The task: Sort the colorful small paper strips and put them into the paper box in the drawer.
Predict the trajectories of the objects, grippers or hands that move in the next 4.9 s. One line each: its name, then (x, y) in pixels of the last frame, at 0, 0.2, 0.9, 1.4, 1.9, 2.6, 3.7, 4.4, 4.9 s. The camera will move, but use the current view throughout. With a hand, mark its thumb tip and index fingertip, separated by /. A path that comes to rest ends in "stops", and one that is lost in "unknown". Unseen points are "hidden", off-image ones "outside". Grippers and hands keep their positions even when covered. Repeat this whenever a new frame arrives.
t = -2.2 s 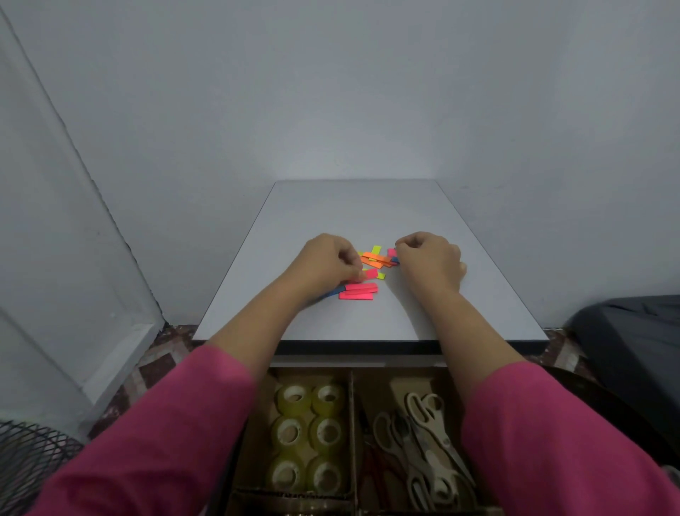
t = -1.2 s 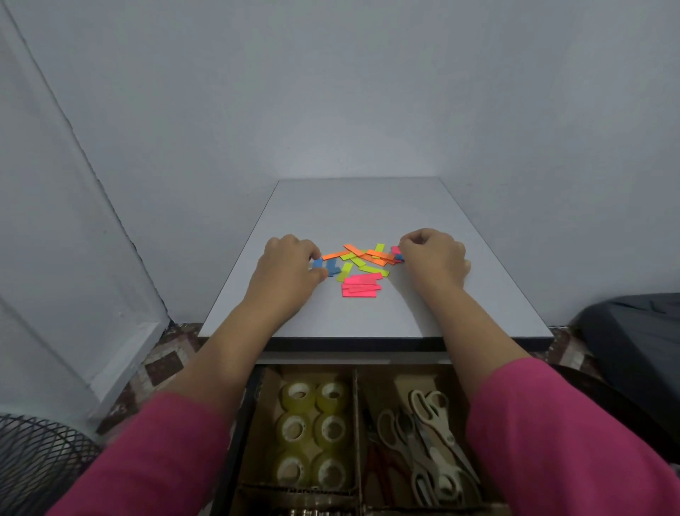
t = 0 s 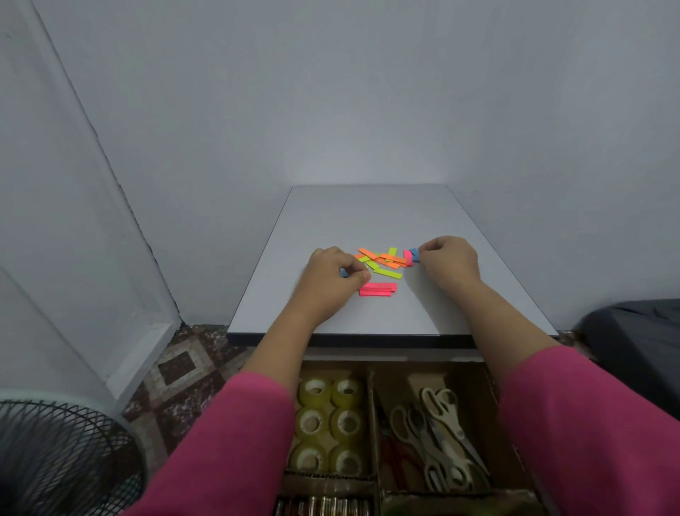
bunch of pink paper strips: (408, 255) (408, 255) (408, 255) (399, 255) (382, 290) (393, 284) (409, 280) stops
left hand: (367, 269)/(369, 274) (368, 269)/(371, 273) (365, 270)/(368, 270) (364, 272)/(366, 269) (362, 276)/(371, 271) (372, 285)/(372, 283) (371, 291)/(370, 287) (376, 289)/(377, 286) (382, 297)/(373, 284)
right hand: (426, 254)/(417, 253) (410, 252)/(421, 252) (412, 236)/(409, 243) (398, 249)/(413, 248) (381, 290)/(378, 282) (401, 286)/(400, 282) (413, 285)/(410, 287) stops

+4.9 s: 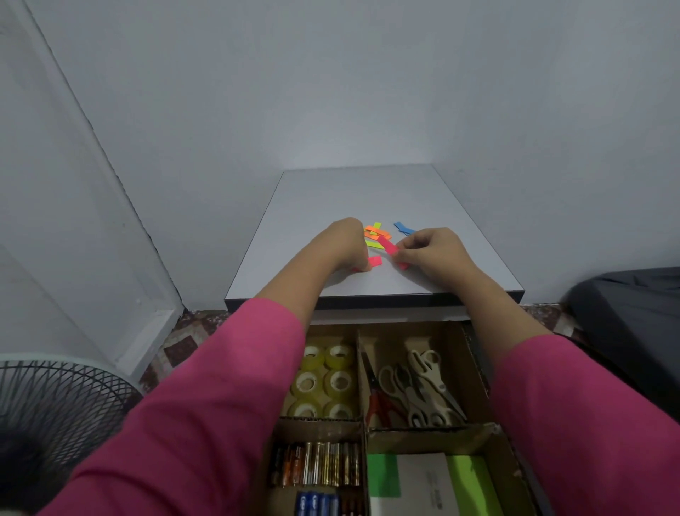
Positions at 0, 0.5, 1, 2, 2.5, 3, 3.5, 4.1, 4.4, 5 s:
bunch of pink paper strips: (391, 250) (391, 251) (399, 288) (478, 501) (478, 501) (470, 508) (472, 506) (465, 505) stops
bunch of pink paper strips: (372, 262) (369, 265) (377, 301) (422, 454) (485, 509) hidden hidden hidden hidden hidden
left hand: (367, 265)/(359, 255) (368, 267)/(359, 256) (379, 300)/(377, 297) (417, 449)/(425, 449) (471, 479)/(479, 488) (400, 444)/(416, 444) stops
right hand: (395, 251)/(392, 254) (394, 255)/(392, 256) (403, 296)/(401, 295) (496, 478)/(494, 478) (518, 445)/(507, 434) (459, 475)/(471, 489) (465, 473)/(468, 480) (464, 466)/(465, 474) (462, 468)/(464, 481) (459, 473)/(462, 484)

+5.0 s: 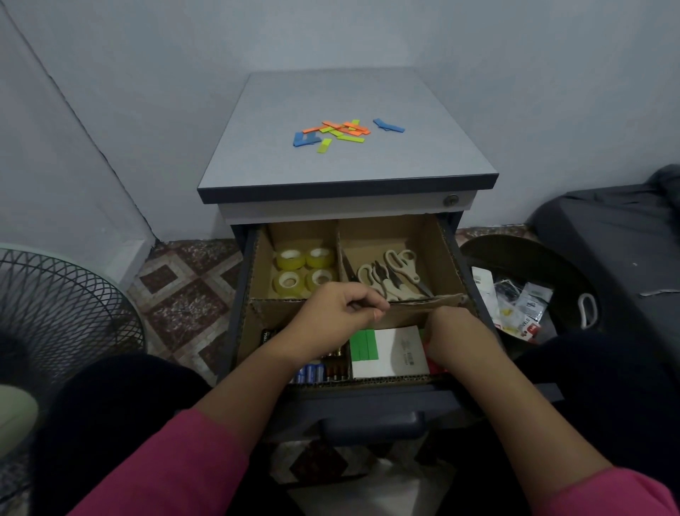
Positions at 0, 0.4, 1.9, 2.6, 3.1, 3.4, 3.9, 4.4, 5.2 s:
bunch of pink paper strips: (432, 362) (433, 361) (393, 348) (385, 347) stops
left hand: (381, 310)/(392, 305) (381, 309)/(391, 304) (371, 309)/(386, 307) (383, 332)/(375, 340) (384, 331)/(375, 341) (384, 330)/(376, 339) (371, 327)/(368, 337) stops
right hand: (429, 339)/(431, 344) (431, 336)/(426, 341) (400, 342)/(391, 331) (387, 333)/(384, 334) (383, 333)/(382, 331) (384, 334)/(382, 332) (424, 346)/(426, 335) (428, 337)/(427, 341) (433, 335)/(431, 340)

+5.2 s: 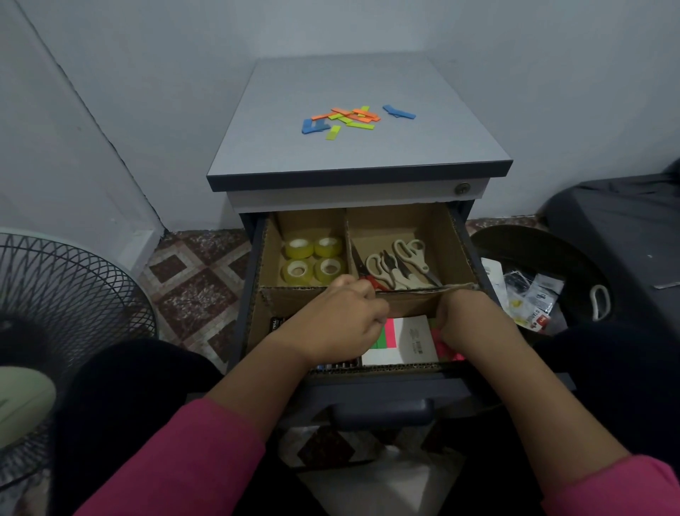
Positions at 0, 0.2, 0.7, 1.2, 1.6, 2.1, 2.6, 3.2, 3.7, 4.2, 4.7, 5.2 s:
bunch of pink paper strips: (448, 352) (436, 330) (419, 345) (403, 335) stops
pink paper strip: hidden hidden hidden hidden hidden hidden hidden hidden (422, 337) (413, 336) (408, 336) (407, 332)
left hand: (381, 315)/(378, 324) (381, 315)/(380, 323) (385, 318)/(382, 324) (394, 323)/(394, 325) (394, 321)/(397, 322) (393, 323)/(395, 325) (391, 323)/(391, 329) (392, 320)/(394, 322) (392, 320)/(394, 323) (399, 333)/(402, 335) (397, 334)/(397, 336) (385, 298)/(384, 309)
right hand: (443, 324)/(441, 330) (447, 323)/(439, 323) (422, 349)/(413, 333) (409, 331)/(394, 317) (397, 327)/(395, 321) (400, 330)/(397, 322) (448, 323)/(446, 328) (448, 322)/(445, 327) (432, 330)/(422, 320) (418, 340)/(400, 327) (412, 332)/(396, 324) (451, 320)/(448, 322)

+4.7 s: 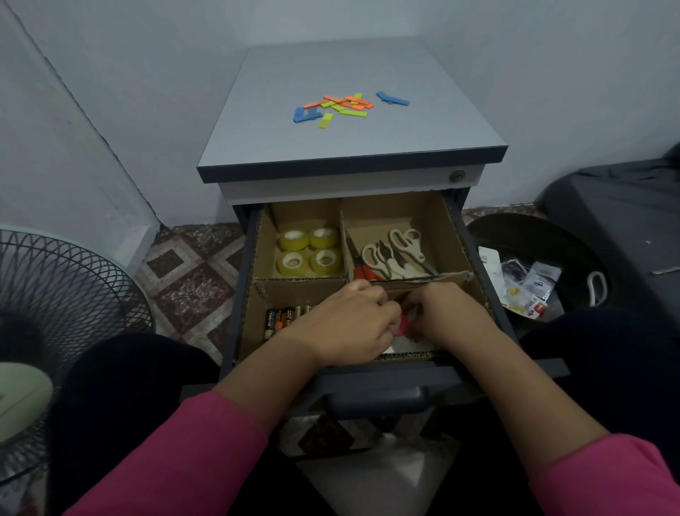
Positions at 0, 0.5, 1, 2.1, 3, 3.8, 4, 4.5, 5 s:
pink paper strip: hidden (443, 342) (435, 323) (394, 320) (392, 320) (387, 321) (387, 321) hidden hidden
pink paper strip: hidden hidden hidden hidden hidden (437, 333) (436, 330) (394, 322) (396, 323)
left hand: (392, 323)/(392, 325) (379, 287)/(379, 299) (370, 283)/(374, 295) (362, 282)/(367, 293) (363, 283)/(368, 295) (365, 284)/(369, 296) (368, 284)/(370, 297) (384, 309)/(388, 312) (395, 309)/(392, 309)
right hand: (408, 321)/(391, 313) (447, 308)/(444, 311) (441, 314)/(436, 318) (387, 338)/(380, 319) (393, 326)/(382, 314) (444, 310)/(446, 318) (436, 314)/(445, 322) (402, 311)/(394, 316) (396, 332)/(387, 320)

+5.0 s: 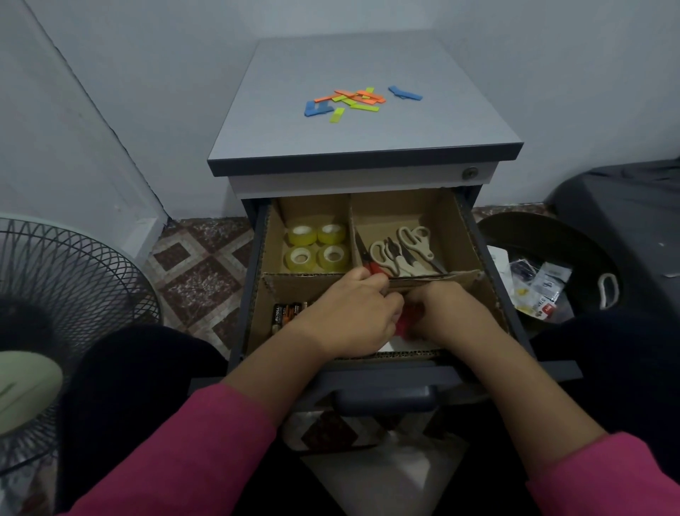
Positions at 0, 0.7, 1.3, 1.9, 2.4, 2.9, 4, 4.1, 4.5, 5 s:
pink paper strip: hidden hidden hidden (442, 321) (442, 317) (413, 316) (415, 317) (414, 319) stops
right hand: (404, 330)/(395, 318) (398, 328)/(395, 316) (398, 327)/(395, 316) (451, 309)/(453, 313) (447, 310)/(451, 315) (425, 313)/(421, 322) (423, 305)/(413, 306) (420, 304)/(425, 309) (417, 305)/(422, 310) (418, 336)/(410, 311)

